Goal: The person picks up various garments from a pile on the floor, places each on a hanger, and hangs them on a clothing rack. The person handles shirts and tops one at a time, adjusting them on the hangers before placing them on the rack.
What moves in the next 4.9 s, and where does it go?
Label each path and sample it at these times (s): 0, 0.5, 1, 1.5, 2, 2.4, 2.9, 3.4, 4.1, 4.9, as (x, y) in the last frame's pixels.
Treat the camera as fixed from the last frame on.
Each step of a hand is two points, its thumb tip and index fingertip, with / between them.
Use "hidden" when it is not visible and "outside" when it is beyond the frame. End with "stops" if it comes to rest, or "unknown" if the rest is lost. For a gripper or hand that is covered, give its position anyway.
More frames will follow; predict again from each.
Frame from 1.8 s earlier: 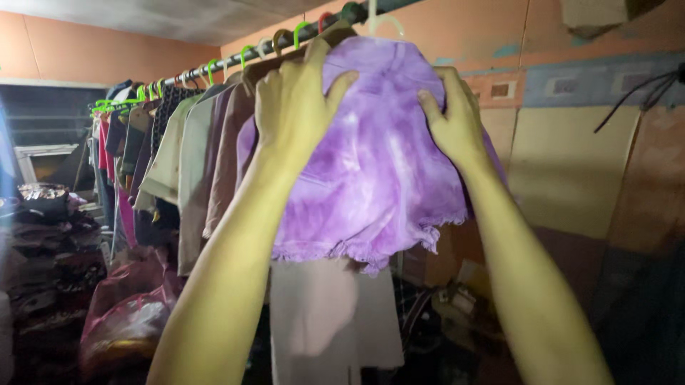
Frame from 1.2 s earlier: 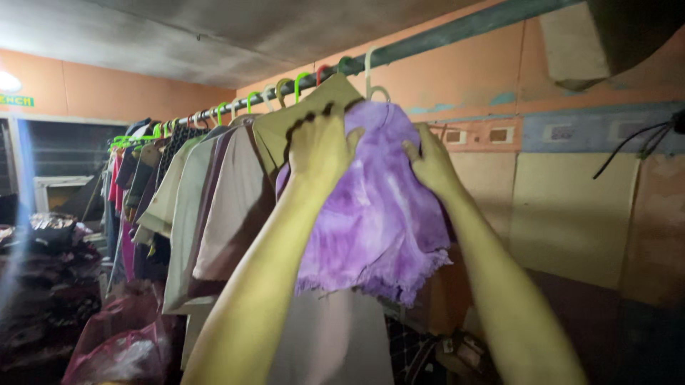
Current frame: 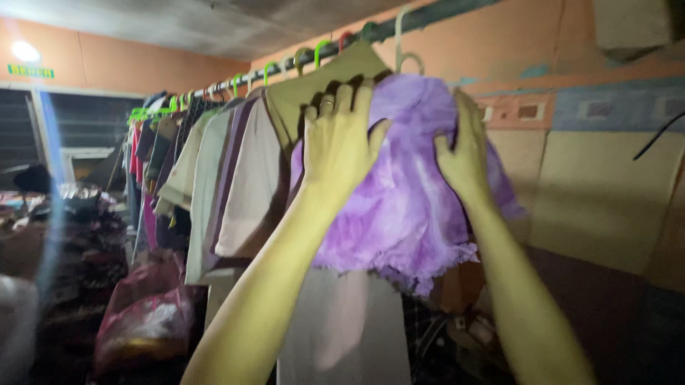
left hand: (389, 126)/(365, 84) outside outside outside outside outside outside outside outside outside
right hand: (439, 135)/(460, 92) outside/(380, 353) outside outside outside outside outside outside outside outside

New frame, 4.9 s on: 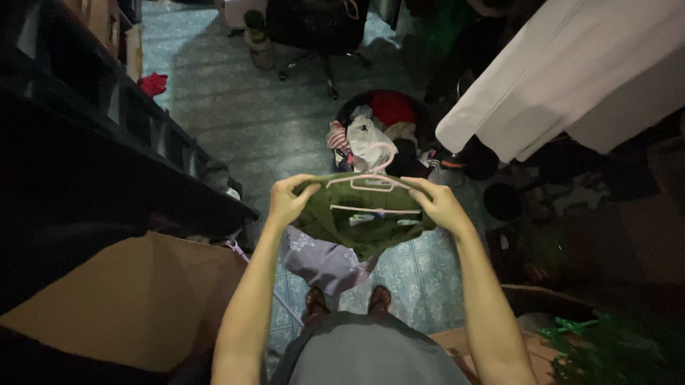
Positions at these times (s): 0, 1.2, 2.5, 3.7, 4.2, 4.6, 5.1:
olive green shorts: (362, 216) (366, 215) (362, 191) (367, 194) (364, 181) (343, 211) (357, 220)
pink plastic hanger: (372, 185) (375, 186) (370, 163) (370, 169) (355, 154) (357, 173) (372, 183)
left hand: (316, 185)/(314, 177) (332, 199)/(324, 181) (324, 172)/(315, 155) (316, 181)/(307, 157) (367, 191)/(357, 172) (323, 203)/(337, 193) (323, 199)/(316, 181)
right hand: (409, 194)/(404, 177) (409, 194)/(404, 183) (427, 185)/(428, 169) (417, 199)/(419, 188) (351, 230)/(366, 211) (398, 193)/(410, 166) (409, 197)/(411, 187)

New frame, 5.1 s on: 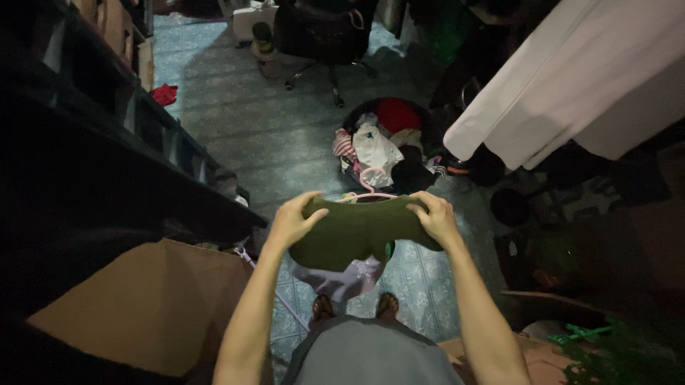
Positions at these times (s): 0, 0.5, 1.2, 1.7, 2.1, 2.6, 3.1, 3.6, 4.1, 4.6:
olive green shorts: (359, 230) (370, 228) (433, 207) outside outside outside outside hidden hidden hidden
pink plastic hanger: (372, 192) (379, 196) (483, 142) hidden hidden hidden hidden hidden hidden hidden
left hand: (324, 210)/(317, 192) (343, 213)/(336, 206) (418, 159)/(411, 146) unknown
right hand: (410, 206)/(411, 196) (417, 212)/(420, 204) (532, 170)/(546, 159) unknown

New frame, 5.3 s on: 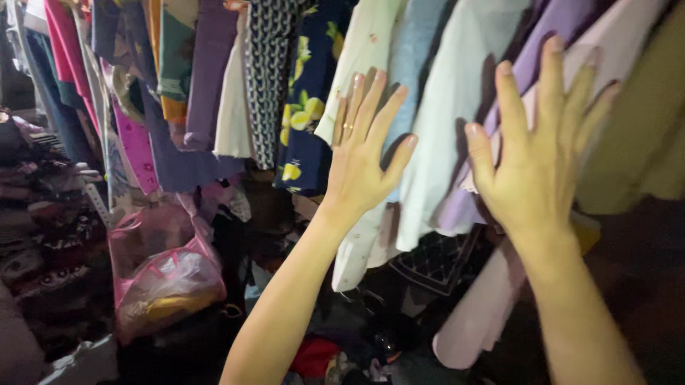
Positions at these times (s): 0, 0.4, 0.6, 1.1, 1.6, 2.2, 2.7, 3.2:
yellow long-sleeved top: (166, 91) (166, 91) (166, 91) (166, 91) (141, 23) (196, 41) (183, 36) (174, 23)
teal floral top: (177, 53) (177, 53) (177, 53) (177, 53) (177, 53) (224, 28) (194, 26) (181, 33)
plain purple garment on purple hanger: (209, 75) (209, 75) (209, 75) (209, 75) (171, 40) (244, 79) (244, 79) (237, 59)
left hand: (412, 139)/(402, 87) (309, 76)/(293, 30) (274, 54)/(256, 14) (197, 30)/(180, 3) outside outside outside outside
right hand: (466, 129)/(501, 67) (342, 79)/(355, 27) (321, 56)/(330, 10) (241, 21)/outside outside outside outside outside

